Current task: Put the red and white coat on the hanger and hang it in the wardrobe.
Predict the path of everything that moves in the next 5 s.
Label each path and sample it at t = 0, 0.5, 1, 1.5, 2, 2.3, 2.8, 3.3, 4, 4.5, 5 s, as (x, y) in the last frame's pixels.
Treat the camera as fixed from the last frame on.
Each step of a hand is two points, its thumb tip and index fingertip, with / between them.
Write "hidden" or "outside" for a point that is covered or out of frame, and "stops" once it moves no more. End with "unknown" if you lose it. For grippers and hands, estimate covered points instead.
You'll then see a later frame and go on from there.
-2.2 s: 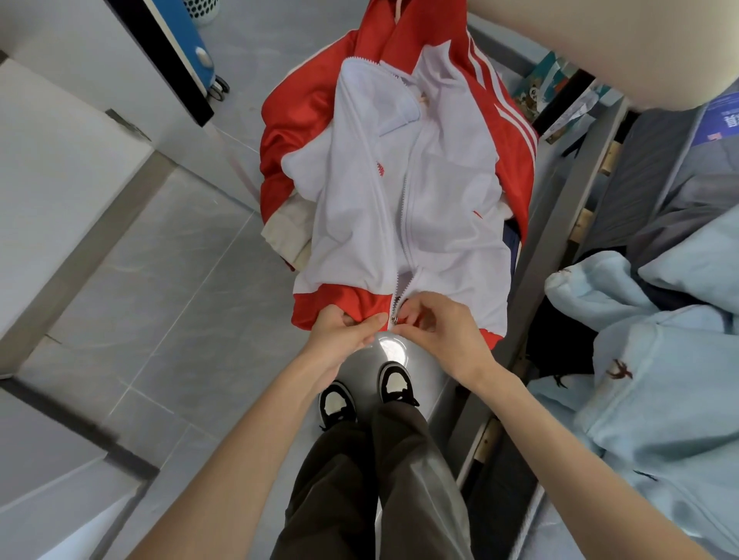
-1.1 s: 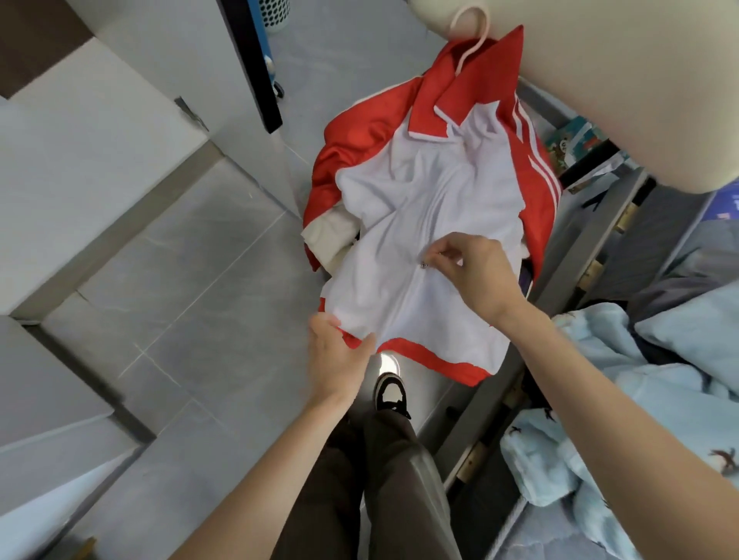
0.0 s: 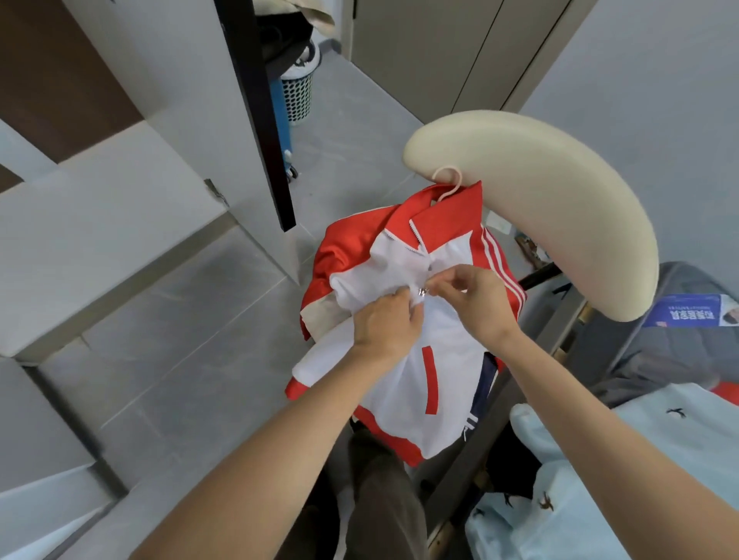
red and white jacket: (410, 318) (427, 290) (443, 288) (430, 296) (452, 290) (462, 380) hidden hidden hidden hidden hidden
pale pink hanger: (448, 188) (453, 188) (447, 192) (436, 204) (423, 184) (381, 153) hidden hidden hidden hidden hidden
left hand: (419, 296)/(405, 307) (374, 320)/(365, 326) (430, 259)/(421, 268) (411, 282)/(401, 295) (447, 237)/(402, 236) (421, 232)/(365, 236) unknown
right hand: (433, 282)/(429, 287) (466, 208)/(459, 211) (475, 193)/(470, 196) (448, 192)/(442, 197) (447, 118)/(442, 149) outside/(408, 67) unknown

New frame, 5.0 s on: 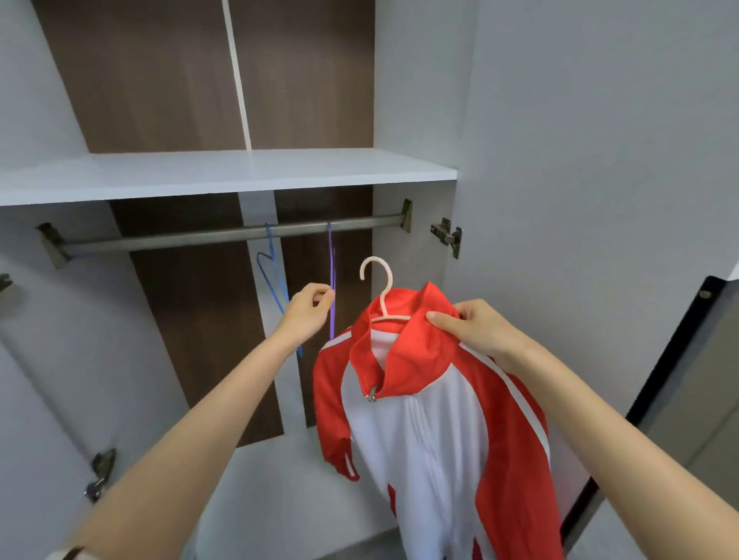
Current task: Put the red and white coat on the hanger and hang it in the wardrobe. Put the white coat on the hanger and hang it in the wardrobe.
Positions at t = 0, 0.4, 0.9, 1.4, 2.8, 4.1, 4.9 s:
red and white jacket: (433, 433) (429, 398) (387, 341) (386, 356) (362, 370) stops
pale pink hanger: (383, 300) (391, 256) (361, 218) (359, 234) (371, 236) stops
purple hanger: (331, 283) (330, 290) (335, 293) (328, 291) (327, 297) stops
left hand: (332, 291)/(332, 287) (341, 271)/(326, 259) (335, 278)/(328, 259) (332, 283)/(330, 269) (356, 479)/(355, 437) outside outside
right hand: (426, 315)/(433, 332) (419, 271)/(426, 292) (381, 238)/(380, 251) (373, 261)/(374, 262) (458, 495)/(446, 478) outside outside

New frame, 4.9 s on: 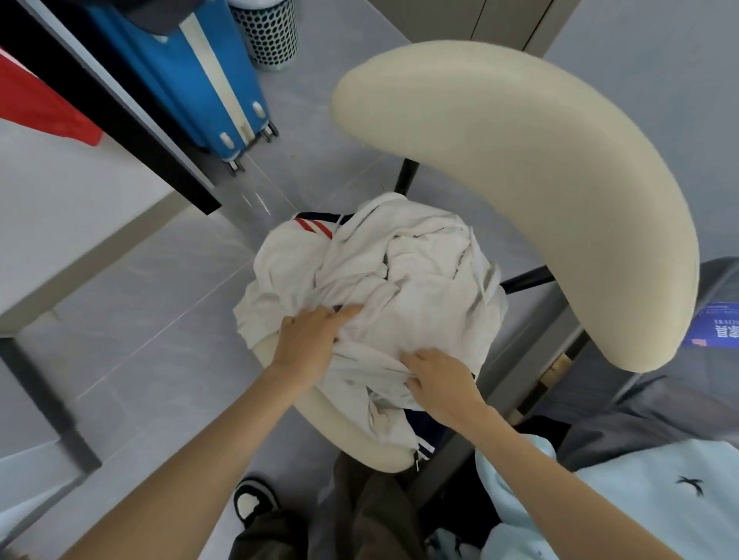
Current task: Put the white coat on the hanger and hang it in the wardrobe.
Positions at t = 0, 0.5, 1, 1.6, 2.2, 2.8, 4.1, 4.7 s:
white coat with red sleeve stripes: (375, 300) (375, 307) (375, 317) (375, 314) (194, 397) hidden hidden hidden
left hand: (321, 328)/(357, 293) (340, 314)/(341, 296) (353, 263)/(353, 252) (312, 188)/(321, 183) unknown
right hand: (409, 370)/(399, 354) (432, 341)/(427, 320) (415, 261)/(406, 231) (435, 241)/(428, 226) unknown

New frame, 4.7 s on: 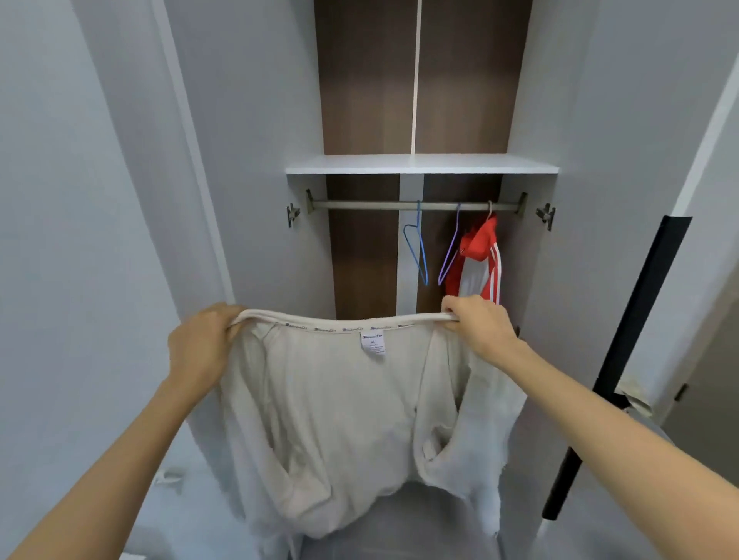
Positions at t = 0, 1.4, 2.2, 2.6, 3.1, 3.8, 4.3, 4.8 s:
white coat with red sleeve stripes: (358, 416) (402, 356) (356, 276) (356, 271) (362, 277) (363, 318) (390, 312) (411, 267)
blue hanger: (417, 246) (417, 246) (417, 246) (418, 251) (430, 242) (437, 285) (442, 301) (444, 257)
left hand: (245, 308)/(250, 310) (336, 267)/(336, 274) (355, 225)/(359, 226) (358, 226)/(359, 226) (361, 229)/(361, 230) (366, 254)/(367, 257) (408, 245)/(409, 247) (414, 241)/(409, 223)
right hand: (445, 317)/(446, 313) (431, 278)/(431, 285) (405, 239)/(408, 236) (411, 230)/(420, 225) (425, 212)/(423, 215) (444, 254)/(443, 259) (441, 272)/(437, 275) (448, 222)/(444, 227)

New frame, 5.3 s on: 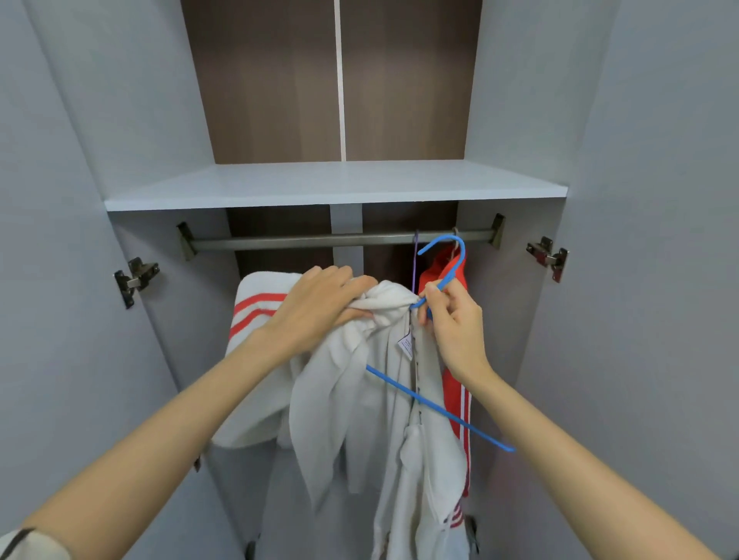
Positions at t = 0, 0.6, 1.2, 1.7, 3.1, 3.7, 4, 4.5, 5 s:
white coat with red sleeve stripes: (352, 404) (280, 409) (284, 390) (300, 422) (325, 397) (329, 411) (330, 421) (362, 464) outside
blue hanger: (416, 341) (380, 299) (353, 275) (303, 307) (328, 300) (327, 313) (329, 315) (395, 370) outside
left hand: (370, 305)/(367, 286) (330, 271)/(318, 259) (304, 257)/(298, 248) (254, 297)/(251, 288) (286, 311)/(277, 310) (294, 318)/(282, 315) (295, 316)/(284, 323) (351, 364)/(343, 351) outside
right hand: (428, 286)/(423, 300) (354, 395)/(363, 382) (328, 371)/(334, 365) (415, 329)/(412, 330) (412, 308)/(417, 312) (375, 308)/(377, 310) (365, 325)/(383, 296) (414, 378)/(440, 361) outside

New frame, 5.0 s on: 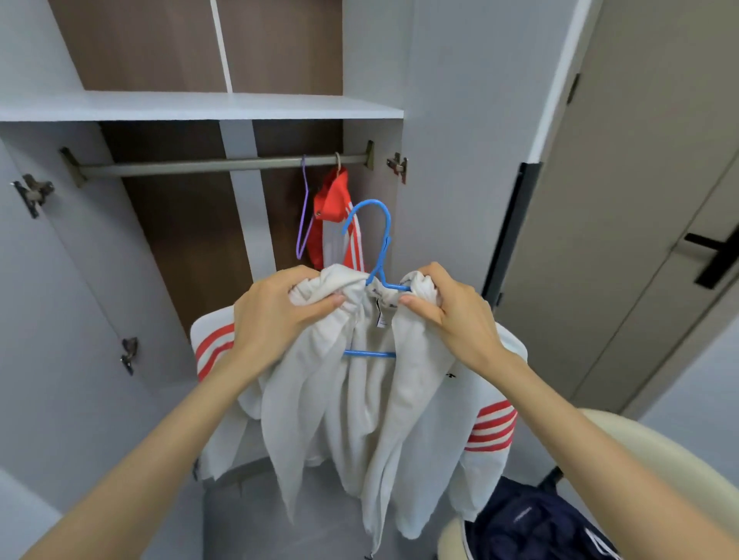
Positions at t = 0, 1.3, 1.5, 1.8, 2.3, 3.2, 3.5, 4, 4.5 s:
white coat with red sleeve stripes: (358, 393) outside outside outside outside outside outside outside outside
blue hanger: (376, 297) outside outside (676, 510) (603, 501) (591, 507) stops
left hand: (342, 291)/(329, 287) outside outside/(667, 531) (630, 500)/(617, 477) (572, 493)/(566, 476) (540, 544)/(529, 510) outside outside (561, 540)/(564, 541)
right hand: (402, 297)/(417, 290) outside outside (715, 519)/(726, 534) (634, 510)/(635, 514) outside outside outside outside

